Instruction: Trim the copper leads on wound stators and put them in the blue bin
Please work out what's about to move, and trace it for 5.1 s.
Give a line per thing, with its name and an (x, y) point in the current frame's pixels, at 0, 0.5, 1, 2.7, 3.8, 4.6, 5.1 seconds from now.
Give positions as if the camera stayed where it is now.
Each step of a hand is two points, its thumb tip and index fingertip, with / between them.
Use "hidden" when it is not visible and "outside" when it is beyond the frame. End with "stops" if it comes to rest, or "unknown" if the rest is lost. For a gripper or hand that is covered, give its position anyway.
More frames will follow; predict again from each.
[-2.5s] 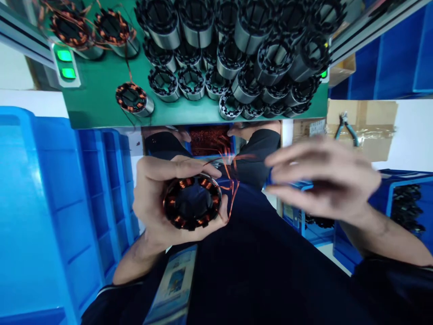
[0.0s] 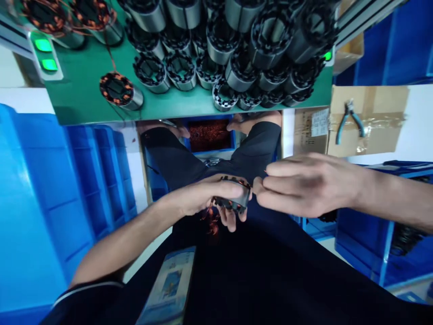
copper-wound stator: (231, 194) (238, 191) (116, 152) (100, 92) stops
copper-wound stator: (51, 20) (51, 20) (51, 20) (123, 131) (146, 196) (165, 172) (189, 185)
left hand: (253, 197)/(253, 191) (236, 191)/(247, 193) (139, 146)/(116, 133) (129, 119)/(92, 101) (207, 217)/(160, 159) (179, 175)/(177, 153) (210, 189)/(196, 167)
right hand: (262, 190)/(271, 196) (251, 201)/(260, 200) (260, 159)/(277, 165) (43, 156)/(59, 141) (204, 228)/(163, 182) (195, 255)/(212, 230) (215, 189)/(222, 170)

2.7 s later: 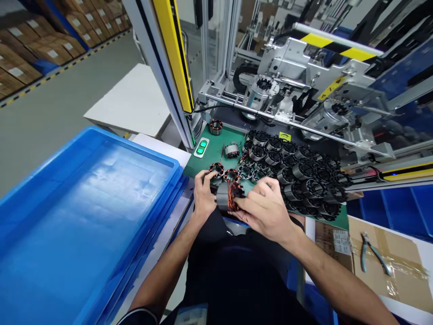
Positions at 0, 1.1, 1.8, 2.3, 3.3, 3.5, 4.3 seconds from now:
copper-wound stator: (229, 196) (274, 248) (269, 237) (285, 250) (262, 230) (263, 227) (271, 239)
left hand: (223, 186)/(215, 173) (299, 277)/(286, 233) (291, 244)/(272, 227) (295, 259)/(286, 241) (282, 255)/(268, 216) (284, 266)/(271, 214) (294, 264)/(276, 233)
right hand: (234, 209)/(236, 203) (308, 280)/(303, 247) (267, 317)/(270, 302) (302, 260)/(299, 250) (286, 241)/(289, 246) (302, 245)/(302, 243) (304, 272)/(295, 254)

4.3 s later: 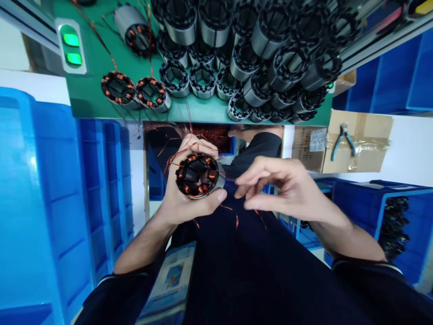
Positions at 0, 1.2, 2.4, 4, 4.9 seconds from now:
copper-wound stator: (199, 176) (197, 166) hidden (235, 173) (238, 189)
left hand: (233, 200)/(212, 164) (219, 173)/(207, 150) unknown
right hand: (249, 202)/(243, 182) (218, 197)/(224, 199) (259, 217)/(247, 204) (250, 190)/(258, 196) (273, 204)/(269, 205)

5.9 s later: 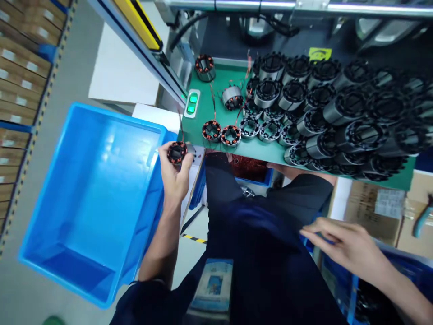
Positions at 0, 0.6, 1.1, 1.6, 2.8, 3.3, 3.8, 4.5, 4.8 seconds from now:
copper-wound stator: (178, 153) (190, 127) stops
copper-wound stator: (232, 98) (233, 99) (236, 92) (240, 192) (252, 215) (253, 204) (259, 215) (259, 199) (260, 194)
left hand: (192, 154)/(181, 145) (196, 142)/(179, 122) (196, 146)/(181, 126) (231, 224)/(201, 165) (303, 266)/(292, 197) (276, 223)/(265, 195) (294, 228)/(282, 195) (287, 219)/(282, 198) (285, 216)/(281, 191)
right hand: (307, 234)/(308, 236) (228, 111)/(224, 109) (230, 92)/(226, 79) (247, 197)/(221, 209) (317, 254)/(302, 240) (278, 278)/(265, 271) (319, 261)/(316, 231) (309, 269)/(310, 254) (288, 266)/(288, 254)

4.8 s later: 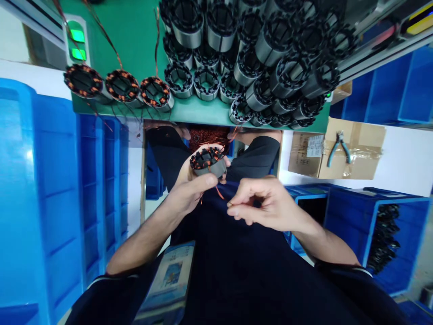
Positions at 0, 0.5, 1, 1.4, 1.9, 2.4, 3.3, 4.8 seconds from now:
copper-wound stator: (208, 162) (236, 206) (218, 200) (218, 194) (218, 196) (217, 188) (230, 183) (234, 205)
left hand: (221, 175)/(221, 151) (250, 234)/(260, 164) (247, 210)/(242, 170) (253, 210)/(242, 162) (244, 208)/(237, 172) (226, 187)/(226, 172) (208, 162)/(218, 220) (243, 203)/(242, 198)
right hand: (231, 224)/(232, 212) (269, 210)/(261, 192) (301, 162)/(304, 155) (261, 204)/(257, 202) (263, 213)/(264, 207) (262, 166)/(249, 137) (255, 200)/(263, 211) (302, 209)/(319, 216)

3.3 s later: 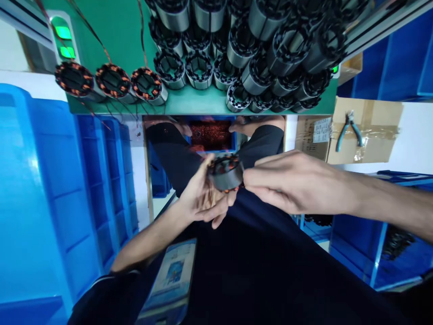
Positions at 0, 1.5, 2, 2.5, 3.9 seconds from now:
copper-wound stator: (227, 172) (233, 195) (230, 156) (236, 165) (198, 158)
teal-handled cutting pliers: (349, 128) (349, 128) (348, 126) hidden (239, 179)
left hand: (202, 152)/(216, 212) (242, 192)/(241, 187) (227, 144)/(237, 152) (247, 177)/(247, 150) (202, 172)/(190, 174)
right hand: (254, 187)/(263, 199) (306, 194)/(325, 200) (342, 130)/(352, 126) unknown

